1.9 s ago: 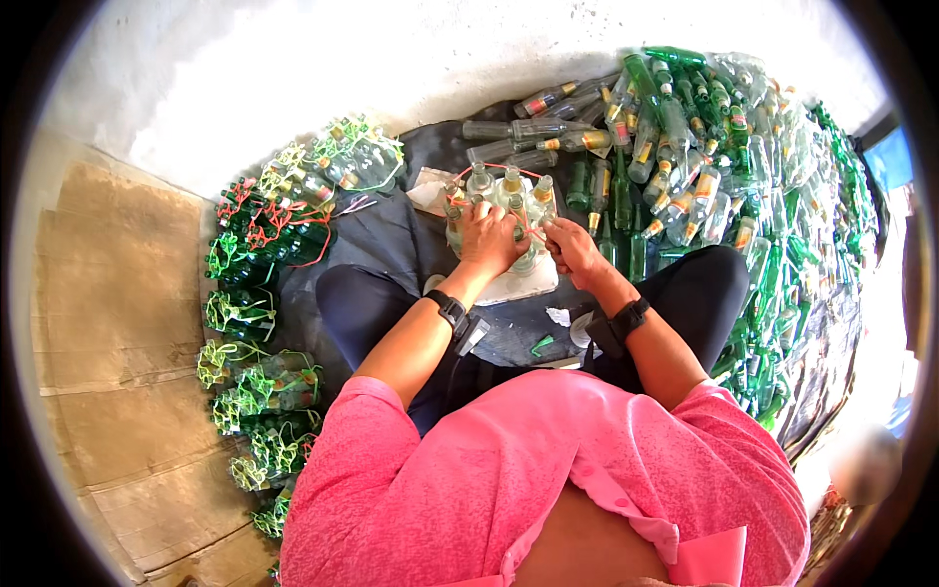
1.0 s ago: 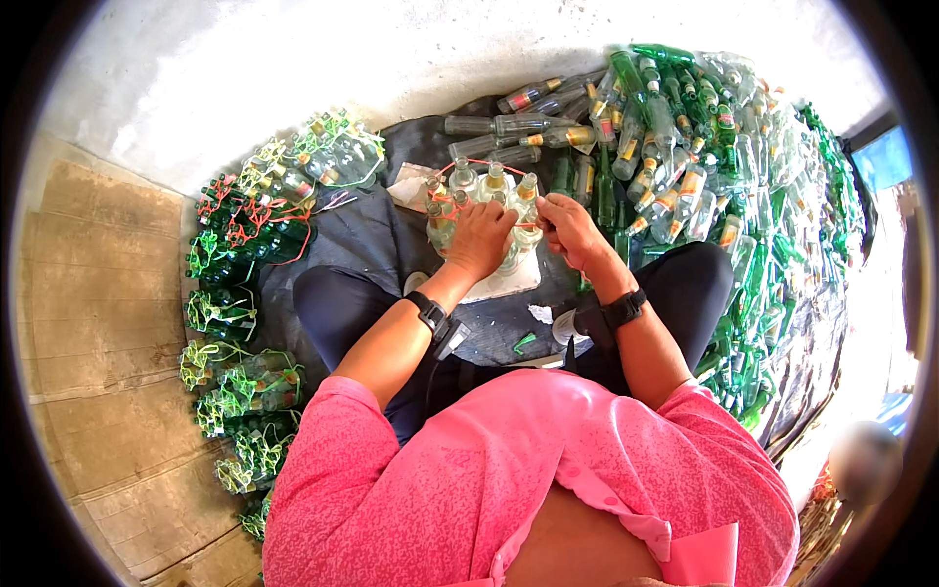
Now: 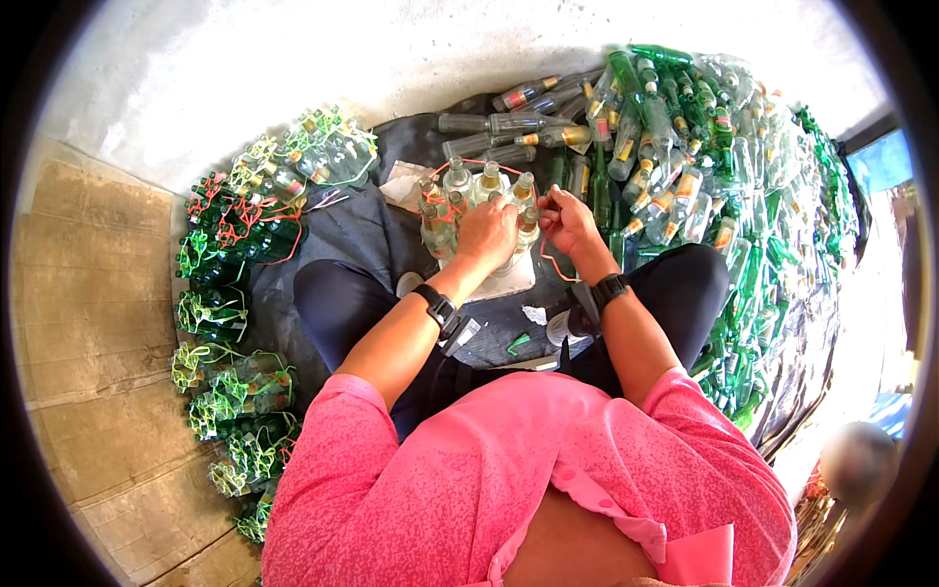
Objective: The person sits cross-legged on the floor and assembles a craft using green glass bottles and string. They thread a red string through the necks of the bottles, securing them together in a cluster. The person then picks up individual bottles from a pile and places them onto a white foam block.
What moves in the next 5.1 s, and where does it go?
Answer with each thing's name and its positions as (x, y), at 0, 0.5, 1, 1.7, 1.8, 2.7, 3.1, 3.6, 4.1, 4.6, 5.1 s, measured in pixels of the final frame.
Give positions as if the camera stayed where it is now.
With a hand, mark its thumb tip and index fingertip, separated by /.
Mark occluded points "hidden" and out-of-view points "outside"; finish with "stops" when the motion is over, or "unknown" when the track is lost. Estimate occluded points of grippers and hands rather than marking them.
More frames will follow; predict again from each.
red string: (530, 207) (514, 190) (500, 191) (505, 236) (501, 246) (503, 243) (505, 247) (507, 251) (507, 253) (509, 246) (511, 245)
left hand: (513, 218)/(508, 221) (472, 192)/(461, 191) (451, 204)/(436, 200) (485, 245)/(484, 226) (487, 255)/(486, 233) (494, 260)/(489, 240) (497, 259)/(500, 241) (496, 257)/(500, 244) (497, 256)/(497, 243) (498, 254)/(492, 244) (505, 244)/(502, 243)
right hand: (556, 184)/(552, 194) (552, 188)/(547, 200) (545, 190)/(542, 200) (514, 238)/(513, 243) (514, 238)/(512, 243) (520, 234)/(513, 237) (520, 235)/(514, 237) (519, 250)/(520, 256) (517, 257)/(519, 259) (510, 251)/(520, 256) (507, 246)/(520, 257)

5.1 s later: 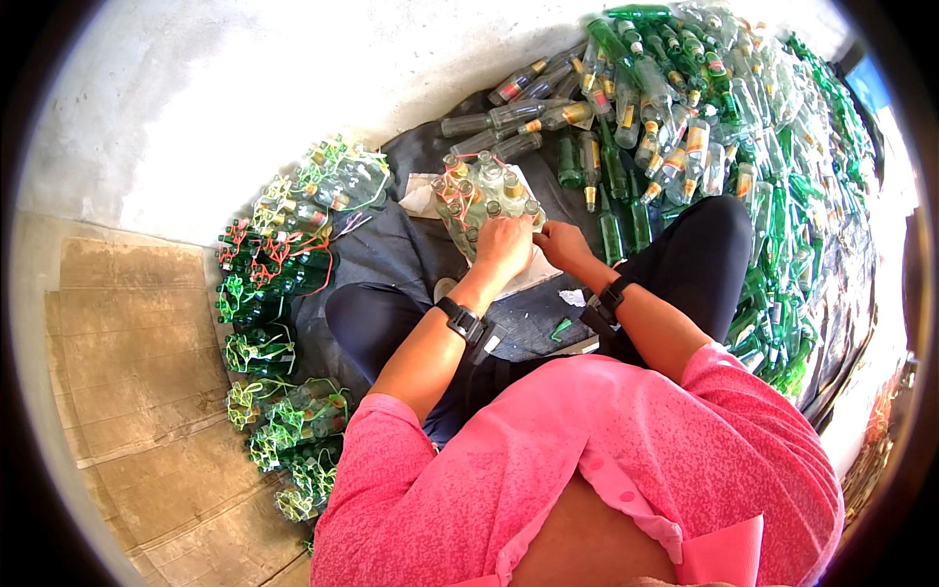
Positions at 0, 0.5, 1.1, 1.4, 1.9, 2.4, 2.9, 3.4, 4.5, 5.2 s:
red string: (533, 233) (535, 225) (530, 222) (526, 222) (511, 226) (498, 224) (500, 222) (503, 222) (513, 226) (516, 230)
left hand: (525, 233)/(523, 233) (523, 239)/(520, 236) (521, 237)/(517, 227) (517, 236)/(510, 226) (488, 224)/(489, 222) (476, 210)/(472, 206) (482, 194)/(483, 192) (484, 198)/(486, 198) (496, 227)/(494, 191) (513, 237)/(487, 191)
right hand: (529, 235)/(545, 244) (532, 224)/(545, 233) (533, 226)/(538, 227) (531, 227)/(536, 226) (531, 229)/(534, 231) (524, 234)/(526, 236) (522, 238)/(522, 237) (524, 239)/(517, 233) (532, 232)/(531, 234) (534, 240)/(531, 239)

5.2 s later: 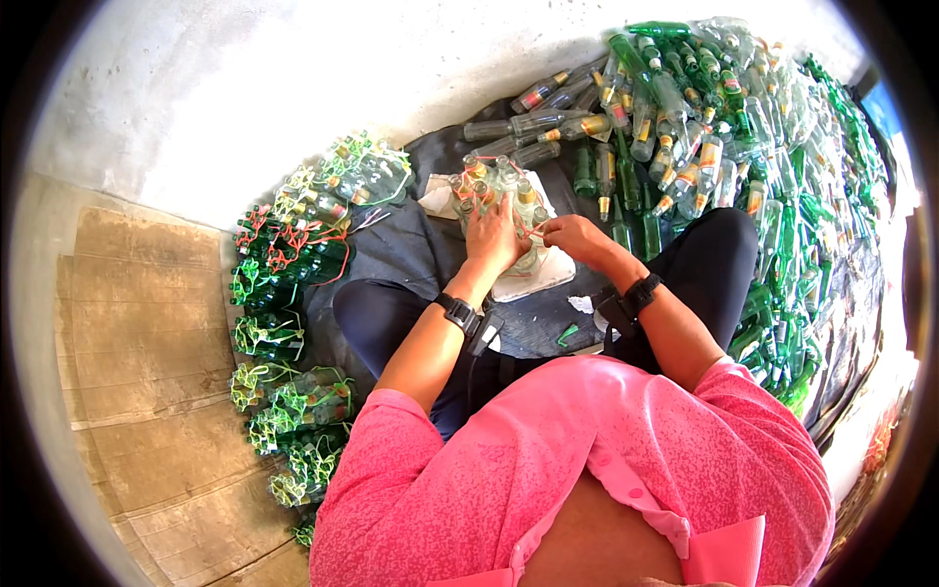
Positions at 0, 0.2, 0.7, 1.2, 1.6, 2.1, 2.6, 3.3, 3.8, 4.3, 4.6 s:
red string: (530, 230) (526, 235) (526, 236) (531, 226) (531, 225) (532, 229) (518, 228) (510, 227) (511, 227) (528, 239) (529, 239)
left hand: (526, 238)/(504, 192) (519, 244)/(509, 198) (517, 246)/(515, 215) (521, 250)/(517, 220) (524, 253)/(519, 222) (519, 245)/(516, 208) (494, 220)/(484, 221) (476, 203)/(475, 199) (494, 199)/(489, 195) (522, 247)/(517, 241) (523, 248)/(518, 243)
right hand: (546, 241)/(544, 240) (542, 248)/(538, 243) (543, 245)/(541, 243) (542, 213)/(548, 213) (539, 208)/(545, 207) (544, 212)/(546, 215) (547, 210)/(542, 209) (529, 240)/(529, 244) (530, 242)/(532, 246) (537, 238)/(540, 235) (535, 240)/(535, 238)

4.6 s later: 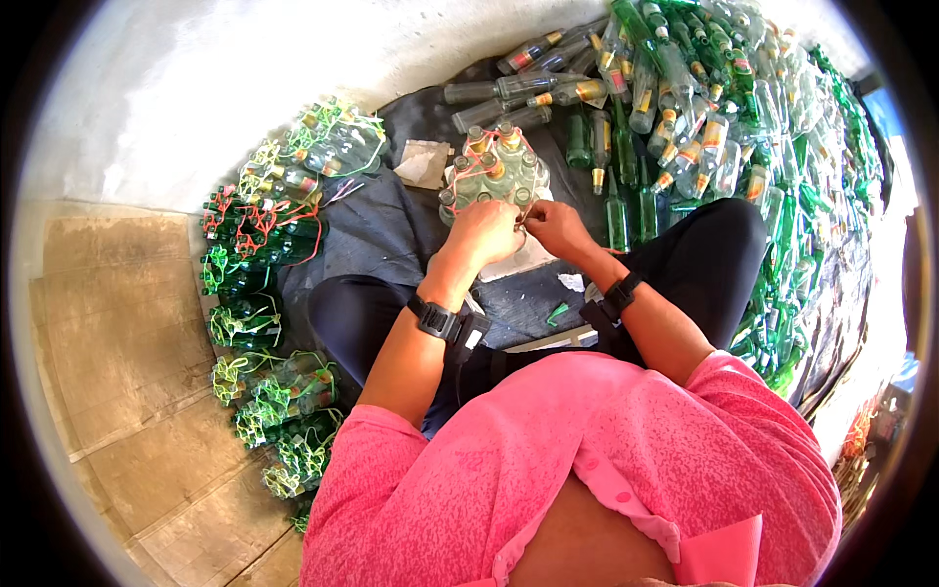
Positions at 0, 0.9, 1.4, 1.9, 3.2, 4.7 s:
red string: (521, 220) (522, 211) (521, 203) (520, 202) (506, 211) (494, 207)
left hand: (515, 232)/(510, 225) (514, 221)/(515, 217) (513, 223)/(516, 217) (508, 213)/(506, 213) (479, 214)/(472, 211) (470, 182)/(471, 183)

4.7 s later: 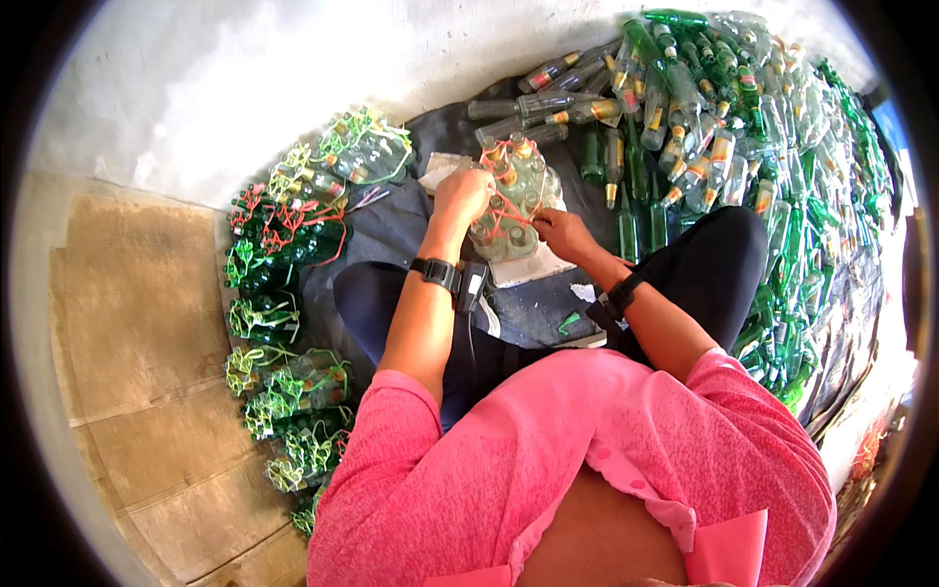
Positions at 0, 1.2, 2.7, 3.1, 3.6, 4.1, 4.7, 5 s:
red string: (511, 214) (534, 206) (535, 214) (532, 214) (526, 214) (528, 216) (533, 215) (537, 210)
left hand: (489, 190)/(490, 191) (506, 181)/(505, 184) (518, 213)/(518, 187) (524, 223)/(519, 186) (508, 206)/(505, 195) (508, 207)/(507, 195) (514, 205)/(514, 192) (536, 215)/(525, 212)
right hand: (534, 223)/(539, 225) (549, 218)/(551, 217) (549, 223)/(549, 223) (551, 215)/(550, 215) (545, 221)/(547, 223) (550, 222)/(552, 227) (553, 214)/(557, 216) (553, 207)/(558, 208)

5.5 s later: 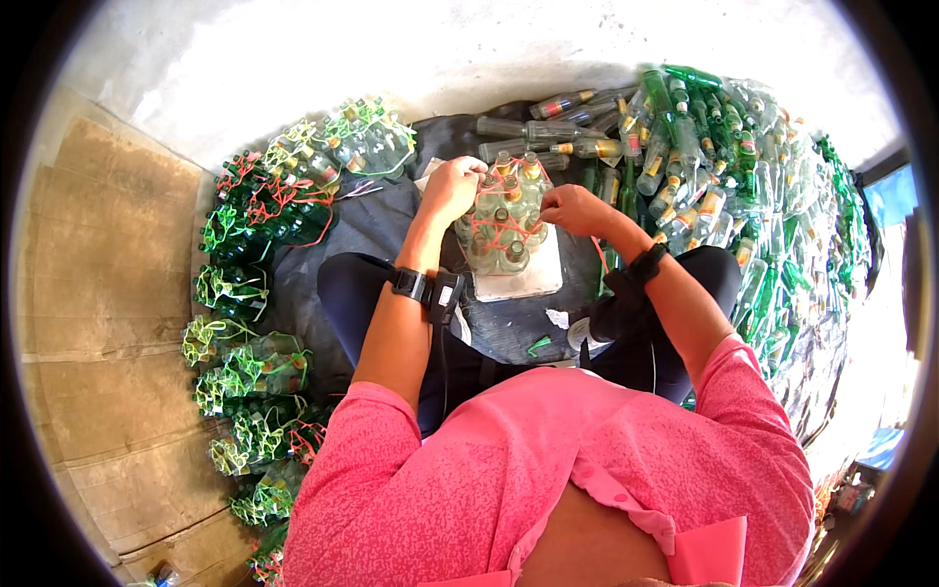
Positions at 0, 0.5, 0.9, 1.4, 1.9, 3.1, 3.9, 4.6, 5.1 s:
red string: (514, 226) (506, 226) (509, 227) (511, 229) (509, 230) (532, 228) (533, 230) (512, 221) (515, 210)
left hand: (473, 177)/(483, 173) (464, 187)/(465, 184) (473, 200)/(470, 197) (480, 211)/(469, 215) (478, 206)/(464, 200) (529, 228)/(526, 223) (521, 230)/(518, 223) (501, 207)/(496, 200) (508, 185)/(506, 181)
right hand: (543, 217)/(546, 216) (524, 206)/(532, 202) (538, 204)/(546, 198) (548, 210)/(548, 211) (545, 227)/(531, 224) (531, 231)/(540, 244) (536, 233)/(544, 245) (524, 242)/(521, 250) (523, 234)/(516, 244)

